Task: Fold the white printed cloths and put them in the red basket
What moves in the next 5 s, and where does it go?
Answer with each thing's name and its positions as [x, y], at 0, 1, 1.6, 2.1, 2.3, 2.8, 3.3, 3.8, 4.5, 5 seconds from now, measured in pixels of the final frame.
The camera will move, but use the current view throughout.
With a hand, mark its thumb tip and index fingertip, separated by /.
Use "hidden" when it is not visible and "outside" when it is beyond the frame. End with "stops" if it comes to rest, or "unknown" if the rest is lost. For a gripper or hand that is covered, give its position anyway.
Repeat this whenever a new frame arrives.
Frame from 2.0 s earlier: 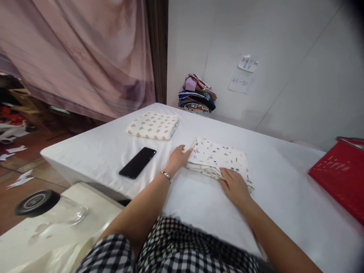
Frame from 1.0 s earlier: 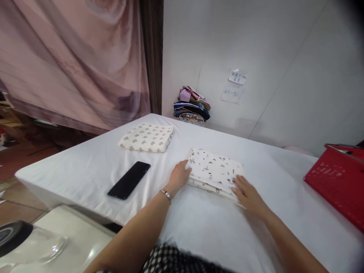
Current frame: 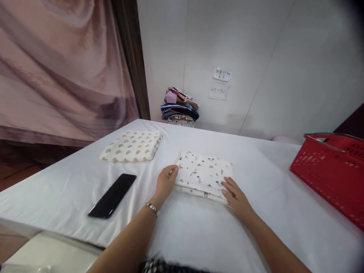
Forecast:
white cloth with small colorful prints: [204, 174] [202, 169] stops
left hand: [177, 169]/[178, 168] [179, 162]/[174, 160] [180, 160]/[176, 161] [177, 157]/[175, 158] [179, 160]/[178, 158] [177, 176]/[181, 175] [176, 185]/[179, 180] [175, 180]/[179, 178] [186, 184]/[191, 176] [186, 185]/[190, 177]
right hand: [224, 190]/[222, 182] [223, 166]/[226, 159] [196, 182]/[192, 181] [196, 180]/[193, 179] [197, 181]/[194, 180] [199, 181]/[195, 180] [195, 188]/[192, 185] [195, 188]/[192, 184] [196, 187]/[191, 183] [231, 196]/[225, 189]

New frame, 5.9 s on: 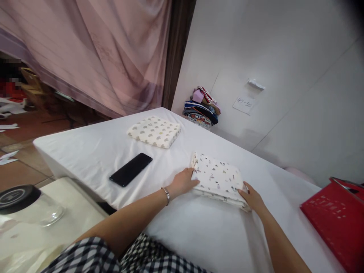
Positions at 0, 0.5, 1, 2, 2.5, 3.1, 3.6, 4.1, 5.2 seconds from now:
white cloth with small colorful prints: [218, 179] [217, 178] [212, 176] [217, 178] [230, 176] [244, 142] [214, 182] [215, 184] [212, 183]
left hand: [198, 181]/[195, 172] [204, 181]/[205, 174] [200, 164]/[195, 156] [199, 165]/[190, 156] [205, 166]/[206, 168] [210, 138]/[211, 129] [186, 177]/[193, 177] [191, 172]/[197, 173] [197, 158]/[193, 153]
right hand: [240, 189]/[244, 182] [210, 174]/[211, 167] [213, 173]/[213, 166] [237, 170]/[233, 171] [257, 168]/[253, 161] [268, 159]/[273, 154] [240, 204]/[238, 199] [248, 198]/[243, 192] [218, 186]/[218, 178]

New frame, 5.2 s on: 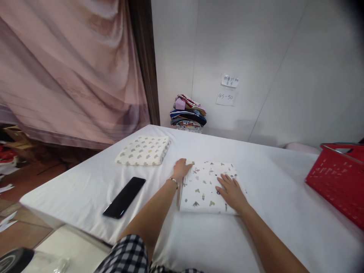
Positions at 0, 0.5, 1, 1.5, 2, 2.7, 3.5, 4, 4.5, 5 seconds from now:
left hand: [191, 165]/[187, 161] [189, 161]/[187, 163] [190, 160]/[187, 159] [200, 172]/[197, 164] [201, 172]/[198, 165] [201, 172]/[198, 164] [201, 172]/[198, 164] [208, 189]/[203, 176] [187, 182]/[184, 173] [187, 181]/[182, 173]
right hand: [218, 188]/[217, 179] [218, 187]/[217, 180] [218, 187]/[217, 179] [217, 166]/[218, 157] [234, 160]/[232, 159] [232, 165]/[233, 169] [217, 180]/[219, 171] [222, 193]/[221, 185] [237, 191]/[235, 185] [243, 190]/[247, 186]

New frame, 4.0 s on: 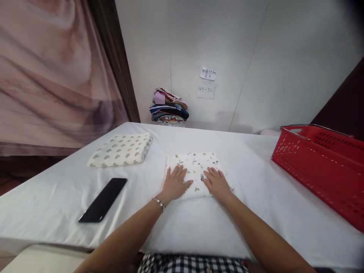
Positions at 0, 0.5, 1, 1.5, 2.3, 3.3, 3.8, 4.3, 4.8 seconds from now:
white cloth with small colorful prints: [195, 174] [194, 176] [198, 176] [208, 176] [208, 176] [208, 176] [207, 177] [205, 174] [207, 173]
left hand: [191, 179]/[187, 168] [171, 175]/[167, 168] [171, 175]/[166, 168] [179, 179]/[179, 177] [181, 180]/[182, 182] [186, 168]/[185, 161] [181, 161]/[178, 158] [180, 169]/[179, 161] [181, 165]/[181, 164]
right hand: [205, 180]/[204, 173] [217, 175]/[216, 171] [222, 174]/[227, 170] [234, 171]/[238, 169] [234, 170]/[237, 170] [233, 170]/[234, 169] [233, 170]/[234, 169] [224, 155]/[226, 151] [192, 181]/[192, 172]

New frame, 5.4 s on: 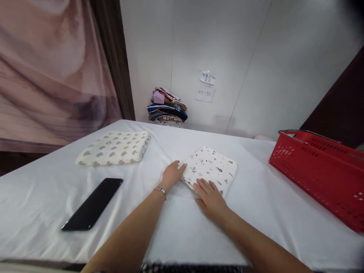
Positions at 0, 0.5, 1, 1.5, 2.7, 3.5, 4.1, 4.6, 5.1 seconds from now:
white cloth with small colorful prints: [209, 173] [209, 174] [211, 176] [211, 175] [210, 179] [208, 183] stops
left hand: [185, 165]/[180, 162] [185, 171]/[181, 165] [190, 170]/[184, 171] [193, 171]/[185, 170] [189, 175]/[182, 168] [189, 175]/[188, 168] [190, 175]/[189, 170] [186, 174]/[188, 170] [185, 175]/[188, 171]
right hand: [199, 199]/[193, 185] [207, 196]/[196, 185] [217, 205]/[204, 194] [218, 205]/[204, 194] [191, 167]/[190, 160] [198, 157]/[196, 158] [196, 156]/[193, 156] [200, 151]/[197, 153] [197, 151]/[196, 149]

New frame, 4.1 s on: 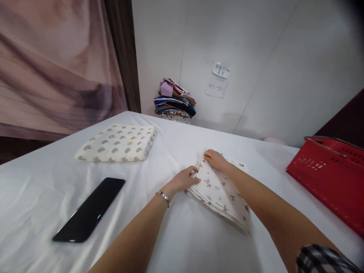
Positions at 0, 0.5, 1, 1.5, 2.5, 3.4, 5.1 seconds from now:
white cloth with small colorful prints: [220, 190] [220, 190] [219, 190] [219, 188] [218, 183] [224, 179] [230, 180]
left hand: [200, 180]/[198, 174] [196, 179]/[198, 174] [195, 179]/[197, 175] [195, 179]/[197, 174] [195, 178]/[194, 169] [206, 186]/[197, 172] [212, 165]/[208, 171]
right hand: [206, 157]/[203, 158] [210, 152]/[206, 154] [207, 152]/[205, 149] [198, 160]/[199, 155] [232, 174]/[234, 164] [242, 175]/[248, 167] [214, 200]/[206, 185]

